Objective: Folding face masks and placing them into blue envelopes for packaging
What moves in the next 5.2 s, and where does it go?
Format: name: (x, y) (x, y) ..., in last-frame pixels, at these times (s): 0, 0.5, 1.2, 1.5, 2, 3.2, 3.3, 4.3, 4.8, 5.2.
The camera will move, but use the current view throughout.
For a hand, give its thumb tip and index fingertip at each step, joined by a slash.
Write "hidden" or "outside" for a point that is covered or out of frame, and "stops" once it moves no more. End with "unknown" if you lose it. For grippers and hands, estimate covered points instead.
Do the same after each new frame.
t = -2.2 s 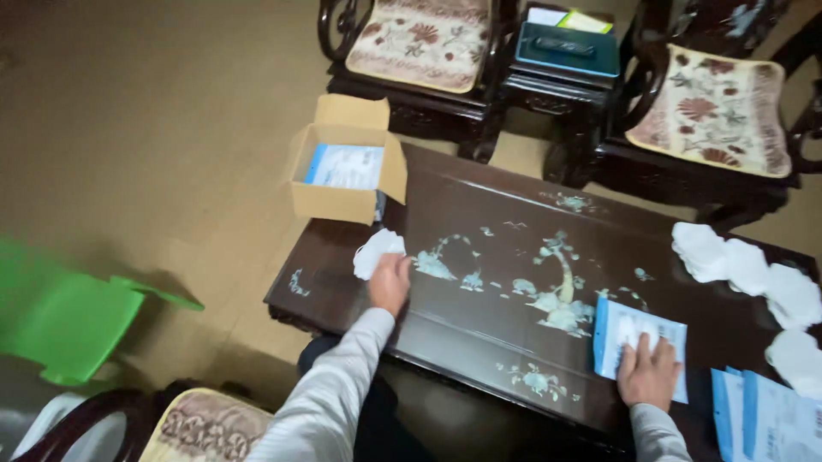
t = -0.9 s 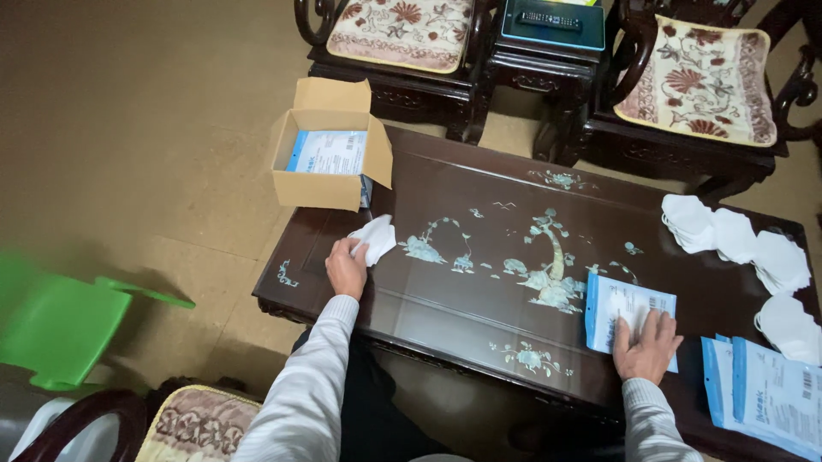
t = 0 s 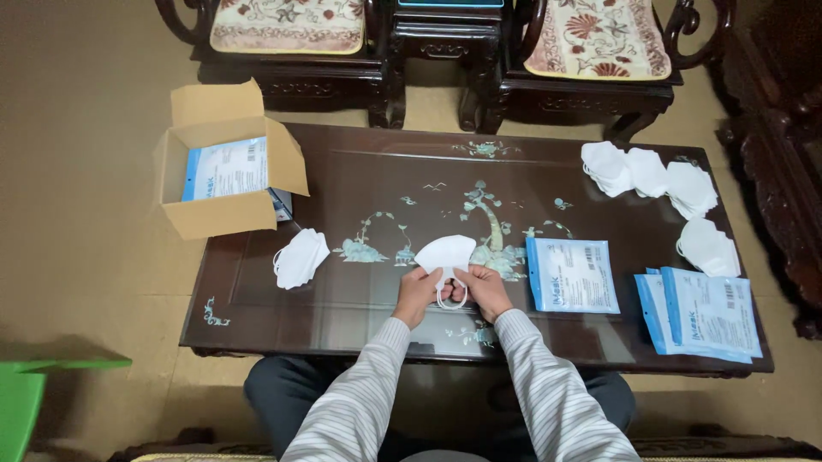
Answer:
blue and white envelope: (572, 275) (572, 275) (572, 275) (572, 275) (564, 269) (466, 278) (466, 278) (467, 281) (496, 276) (557, 275)
white face mask: (446, 255) (444, 256) (443, 274) (440, 275) (442, 278) hidden hidden hidden hidden hidden
left hand: (443, 268)/(440, 270) (442, 273)/(439, 270) (442, 266)/(436, 267) (437, 268)/(434, 269) (436, 269)/(435, 269) (467, 275)/(454, 273) (465, 279)/(453, 275) (450, 283)/(443, 281) (406, 277)/(402, 270) (403, 277)/(401, 270)
right hand: (451, 271)/(454, 277) (452, 272)/(452, 274) (457, 272)/(465, 263) (538, 268)/(550, 258) (535, 272)/(540, 275) (466, 280)/(477, 254) (467, 281)/(477, 254) (460, 283)/(468, 259) (486, 279)/(491, 258) (549, 278)/(555, 259)

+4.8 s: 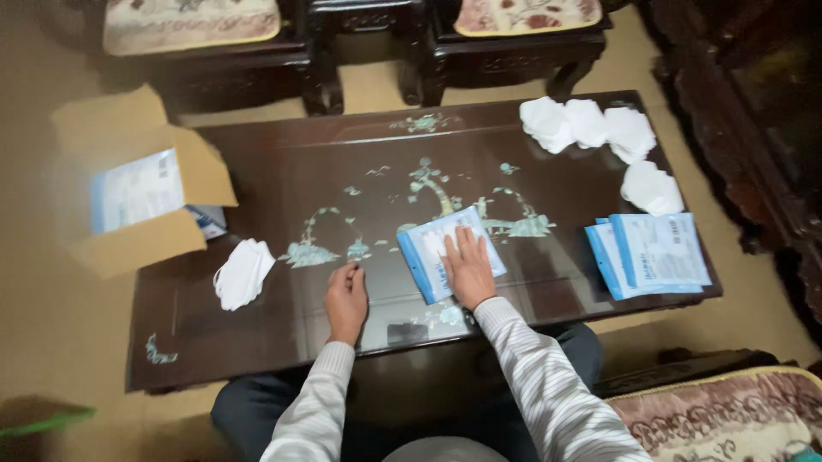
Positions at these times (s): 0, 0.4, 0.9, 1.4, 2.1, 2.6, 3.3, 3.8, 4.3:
blue and white envelope: (451, 254) (512, 242) stops
white face mask: (243, 273) (243, 273) (250, 266) (249, 266) (353, 262) (398, 248) (394, 243) (401, 274) (389, 261)
left hand: (361, 272)/(356, 265) (359, 271)/(356, 265) (250, 284)/(227, 278) (251, 282)/(226, 282) (340, 265)/(331, 264) (383, 251)/(384, 254) (391, 260)/(391, 262) (388, 268)/(389, 262) (386, 256)/(383, 256)
right hand: (444, 258)/(446, 235) (507, 245)/(510, 224) (505, 241)/(511, 221) (506, 240)/(512, 221) (500, 243)/(515, 219) (398, 252)/(402, 255) (401, 261)/(402, 263) (410, 265)/(407, 256) (428, 244)/(432, 239)

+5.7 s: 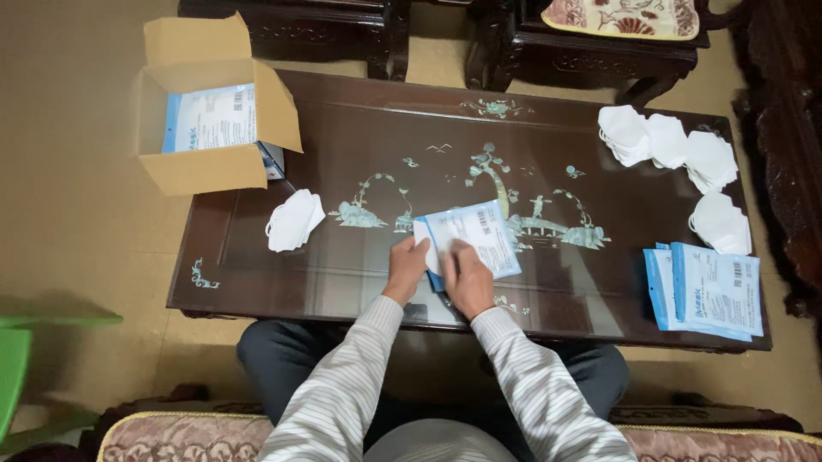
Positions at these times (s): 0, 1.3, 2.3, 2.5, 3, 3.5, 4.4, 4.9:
blue and white envelope: (469, 244) (468, 244) (529, 242) (561, 242) stops
white face mask: (294, 219) (294, 219) (294, 219) (294, 219) (294, 219) (300, 214) (446, 231) (454, 238)
left hand: (429, 240)/(426, 240) (455, 240)/(449, 242) (415, 243)/(410, 236) (416, 243)/(412, 237) (372, 222)/(369, 219) (301, 229)/(277, 224) (426, 235)/(423, 229) (430, 237)/(426, 234)
right hand: (444, 255)/(452, 251) (463, 252)/(473, 224) (514, 244)/(527, 222) (547, 244)/(560, 225) (549, 242)/(561, 223) (548, 242)/(561, 224) (548, 245)/(561, 227) (477, 242)/(484, 228)

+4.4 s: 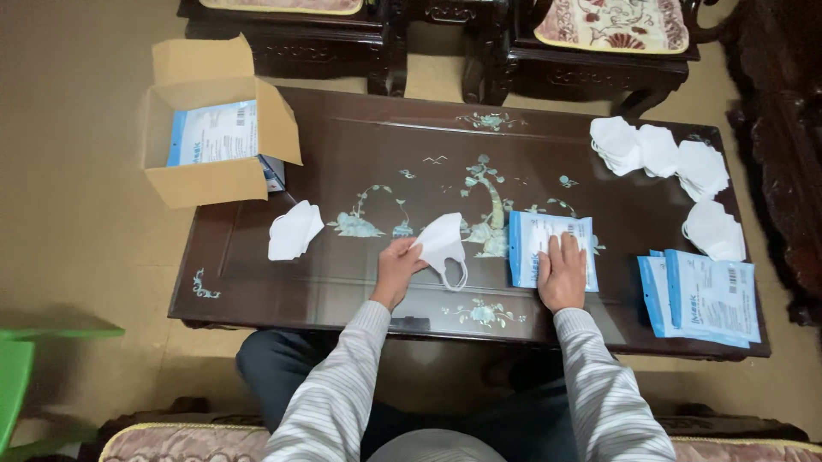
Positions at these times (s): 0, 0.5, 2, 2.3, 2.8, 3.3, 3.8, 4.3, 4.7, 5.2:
blue and white envelope: (552, 250) (552, 250) (552, 250) (552, 250) (551, 250) (499, 248) (462, 255) stops
white face mask: (439, 241) (447, 248) (431, 251) (431, 250) (434, 252) (456, 265) (430, 259) hidden hidden hidden
left hand: (420, 246)/(417, 240) (423, 247)/(420, 244) (428, 242)/(429, 244) (428, 246)/(426, 246) (429, 247)/(428, 247) (451, 259)/(451, 259) (425, 243)/(428, 249) (464, 250)/(455, 254) (453, 250)/(447, 249) (456, 250)/(446, 254)
right hand: (540, 253)/(553, 236) (470, 252)/(476, 238) (448, 250)/(454, 244) (512, 237)/(523, 228) (517, 251)/(526, 247) (482, 259)/(485, 261) (467, 252)/(481, 230) (464, 260)/(476, 233) (461, 261)/(470, 234) (458, 263)/(465, 236)

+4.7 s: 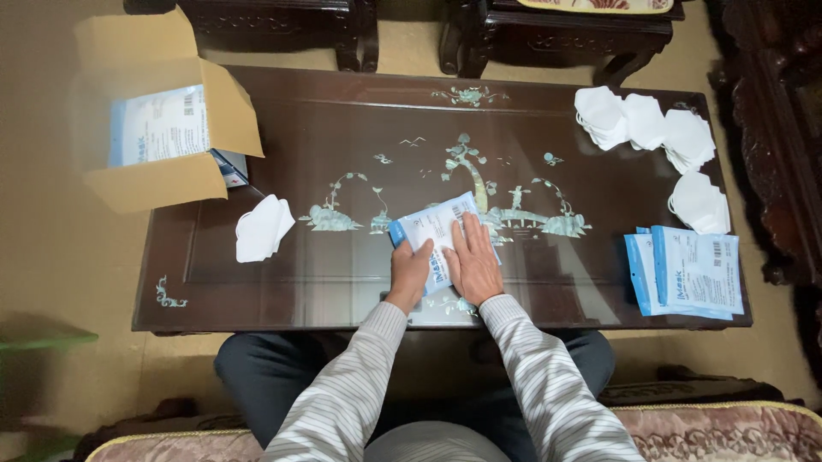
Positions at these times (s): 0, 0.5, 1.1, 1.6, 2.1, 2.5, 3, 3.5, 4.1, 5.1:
blue and white envelope: (444, 243) (445, 245) (457, 241) (544, 238) stops
white face mask: (263, 228) (263, 228) (263, 228) (263, 228) (266, 224) (268, 223) (265, 224) (267, 223) (392, 231) (421, 228)
white face mask: hidden hidden hidden hidden hidden hidden hidden hidden (400, 266) (258, 223)
left hand: (436, 239)/(430, 237) (439, 239)/(429, 243) (387, 241)/(380, 232) (391, 240)/(387, 233) (265, 242)/(243, 233) (267, 241)/(244, 234) (264, 241)/(233, 234) (262, 238)/(251, 238) (377, 225)/(374, 226) (414, 241)/(412, 244)
right hand: (444, 250)/(453, 221) (442, 253)/(447, 223) (449, 248)/(459, 220) (536, 239)/(548, 218) (536, 238)/(549, 217) (537, 237)/(549, 218) (537, 236)/(548, 217) (537, 237)/(556, 216) (403, 250)/(412, 222) (427, 232)/(427, 238)

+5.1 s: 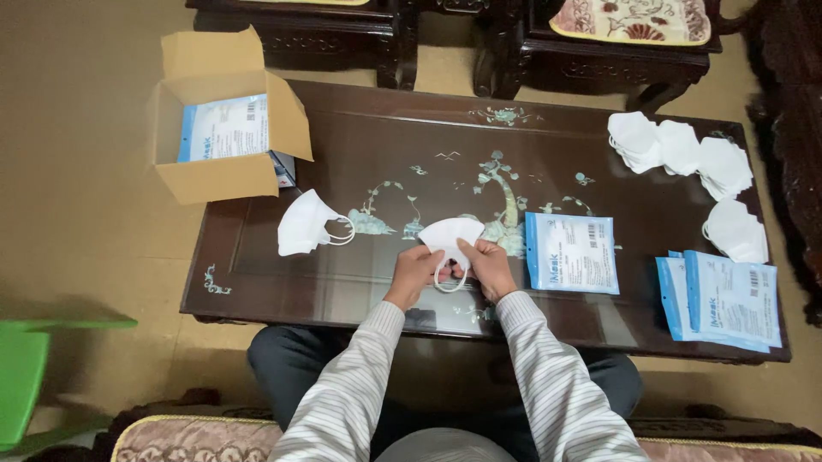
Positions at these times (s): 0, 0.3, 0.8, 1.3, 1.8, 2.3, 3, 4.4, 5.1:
blue and white envelope: (572, 253) (572, 253) (572, 253) (572, 253) (567, 252) (513, 251) (471, 257) stops
white face mask: (451, 239) (447, 235) (448, 258) (440, 256) (445, 259) (465, 272) (437, 263) hidden hidden
left hand: (444, 251)/(441, 253) (443, 251)/(441, 253) (438, 262)/(440, 256) (439, 247)/(436, 245) (449, 250)/(441, 250) (466, 264)/(464, 266) (441, 244)/(442, 249) (456, 257)/(451, 263) (439, 251)/(432, 250)
right hand: (456, 243)/(456, 249) (454, 251)/(454, 256) (463, 253)/(456, 248) (470, 245)/(472, 241) (526, 253)/(546, 243) (497, 260)/(499, 258) (468, 257)/(478, 233) (467, 261)/(476, 234) (459, 262)/(471, 235)

